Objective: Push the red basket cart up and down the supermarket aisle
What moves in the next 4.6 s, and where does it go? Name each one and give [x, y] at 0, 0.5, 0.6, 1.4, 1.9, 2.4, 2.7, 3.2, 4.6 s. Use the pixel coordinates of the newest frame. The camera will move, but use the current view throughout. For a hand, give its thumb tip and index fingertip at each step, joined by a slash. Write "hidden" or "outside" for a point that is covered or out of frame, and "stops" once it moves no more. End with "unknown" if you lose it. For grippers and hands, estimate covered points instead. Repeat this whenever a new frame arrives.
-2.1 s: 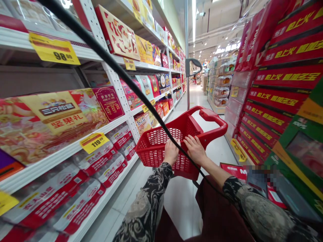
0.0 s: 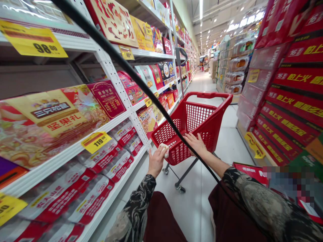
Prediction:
red basket shopping cart: [191, 129] [189, 127] [189, 127] [190, 126] [186, 127] [183, 126] [182, 128] [179, 128] [175, 128]
crumpled white wiping cloth: [164, 151] [170, 148] [167, 147] [183, 145] [172, 143] [182, 145] [177, 147] [175, 147] [178, 150]
left hand: [164, 154]/[168, 149] [169, 151]/[173, 147] [167, 150]/[171, 146] [186, 151]/[190, 145] [173, 149]/[178, 144] [181, 151]/[185, 146] [177, 151]/[181, 146] [175, 153]/[179, 147] [167, 154]/[158, 145]
right hand: [190, 145]/[184, 137] [186, 147]/[178, 141] [188, 147]/[180, 140] [199, 152]/[195, 143] [200, 151]/[196, 142] [200, 152]/[197, 141] [199, 153]/[194, 142] [197, 152]/[189, 142] [186, 151]/[180, 147]

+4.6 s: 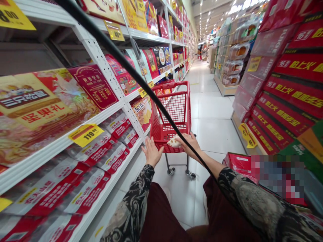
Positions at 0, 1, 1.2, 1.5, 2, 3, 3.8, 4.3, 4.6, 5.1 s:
crumpled white wiping cloth: [174, 142] [163, 144] [163, 147] [164, 154] [165, 152] [180, 152] [159, 149] [161, 153] [169, 140] [176, 140]
left hand: [162, 146]/[154, 137] [153, 150]/[152, 139] [155, 153]/[156, 141] [154, 156]/[154, 145] [158, 161]/[159, 149] [170, 161]/[172, 150] [154, 158]/[154, 148] [153, 153]/[153, 142] [157, 149]/[158, 139] [170, 148]/[171, 139]
right hand: [182, 143]/[176, 139] [168, 150]/[162, 148] [166, 152]/[160, 150] [165, 157]/[161, 155] [167, 156]/[163, 154] [186, 153]/[179, 151] [162, 156]/[156, 154] [164, 156]/[159, 154] [174, 142]/[169, 138] [180, 141]/[175, 135]

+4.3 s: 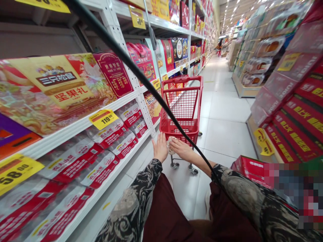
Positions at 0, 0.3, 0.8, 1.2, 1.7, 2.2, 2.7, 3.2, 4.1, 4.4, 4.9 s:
red basket shopping cart: [181, 114] [181, 115] [189, 112] [191, 113] [190, 115] [190, 114] [187, 115] stops
crumpled white wiping cloth: [172, 145] [181, 133] [188, 135] [208, 130] [209, 130] [206, 134] [198, 137] [194, 134] [187, 136] [180, 128] [175, 126]
left hand: [164, 143]/[164, 133] [168, 140]/[169, 131] [181, 142]/[183, 133] [188, 143]/[190, 133] [192, 143]/[195, 131] [195, 140]/[200, 130] [186, 144]/[189, 133] [184, 145]/[186, 134] [180, 144]/[180, 133] [175, 141]/[175, 129] [173, 141]/[172, 129]
right hand: [174, 148]/[169, 146] [186, 137]/[181, 131] [192, 135]/[188, 130] [212, 132]/[208, 126] [213, 133]/[207, 126] [212, 135]/[205, 129] [205, 140]/[197, 136] [197, 138]/[190, 134] [187, 142]/[181, 140] [181, 132]/[176, 129] [177, 131]/[172, 127]

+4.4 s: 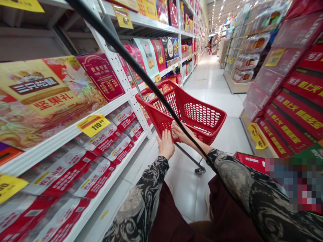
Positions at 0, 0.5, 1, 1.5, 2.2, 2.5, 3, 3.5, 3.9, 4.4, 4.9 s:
red basket shopping cart: [182, 114] [181, 115] [182, 116] [183, 117] [186, 120] [186, 119] [187, 120] [189, 123] stops
crumpled white wiping cloth: [175, 130] [169, 128] [176, 130] [186, 130] [187, 125] [207, 126] [181, 124] [179, 128] [177, 135] [174, 134] [173, 135]
left hand: [171, 144]/[169, 131] [168, 144]/[167, 131] [173, 137]/[172, 126] [180, 127]/[181, 121] [179, 130]/[182, 119] [179, 130]/[181, 120] [174, 134]/[174, 120] [180, 129]/[179, 128] [179, 134]/[176, 134] [173, 139]/[173, 137] [169, 148]/[169, 139]
right hand: [176, 134]/[170, 130] [171, 132]/[167, 129] [178, 136]/[173, 132] [191, 132]/[185, 128] [193, 126]/[187, 120] [213, 129]/[207, 121] [188, 127]/[182, 122] [186, 131]/[182, 121] [183, 140]/[178, 131] [177, 140]/[171, 136] [177, 143]/[172, 140]

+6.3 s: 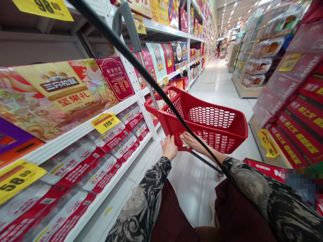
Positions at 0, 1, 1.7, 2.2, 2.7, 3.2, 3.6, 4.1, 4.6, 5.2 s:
red basket shopping cart: [197, 124] [197, 122] [196, 121] [195, 121] [194, 121] [193, 122] [192, 123] [192, 122] [192, 120] [190, 122]
crumpled white wiping cloth: [184, 141] [163, 125] [175, 127] [187, 128] [195, 135] [202, 142] [205, 133] [210, 134] [219, 136] [231, 131]
left hand: [174, 145]/[173, 135] [163, 142]/[161, 130] [171, 139]/[169, 127] [180, 140]/[178, 128] [187, 142]/[186, 130] [192, 145]/[191, 132] [197, 145]/[196, 132] [198, 145]/[198, 133] [196, 137]/[198, 124] [189, 132]/[192, 122]
right hand: [188, 139]/[179, 135] [167, 128]/[161, 125] [178, 131]/[171, 125] [192, 131]/[185, 126] [199, 138]/[192, 133] [205, 145]/[198, 140] [208, 141]/[202, 136] [215, 140]/[207, 134] [226, 142]/[218, 135] [236, 138]/[231, 127]

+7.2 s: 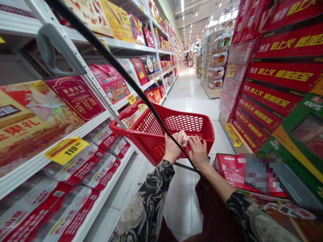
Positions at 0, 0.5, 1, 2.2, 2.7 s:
crumpled white wiping cloth: [183, 138] [159, 135] [144, 131] [153, 131] [172, 135]
left hand: [181, 141]/[183, 136] [157, 136]/[160, 132] [140, 132]/[144, 128] [150, 133]/[152, 132] [171, 137]/[172, 132]

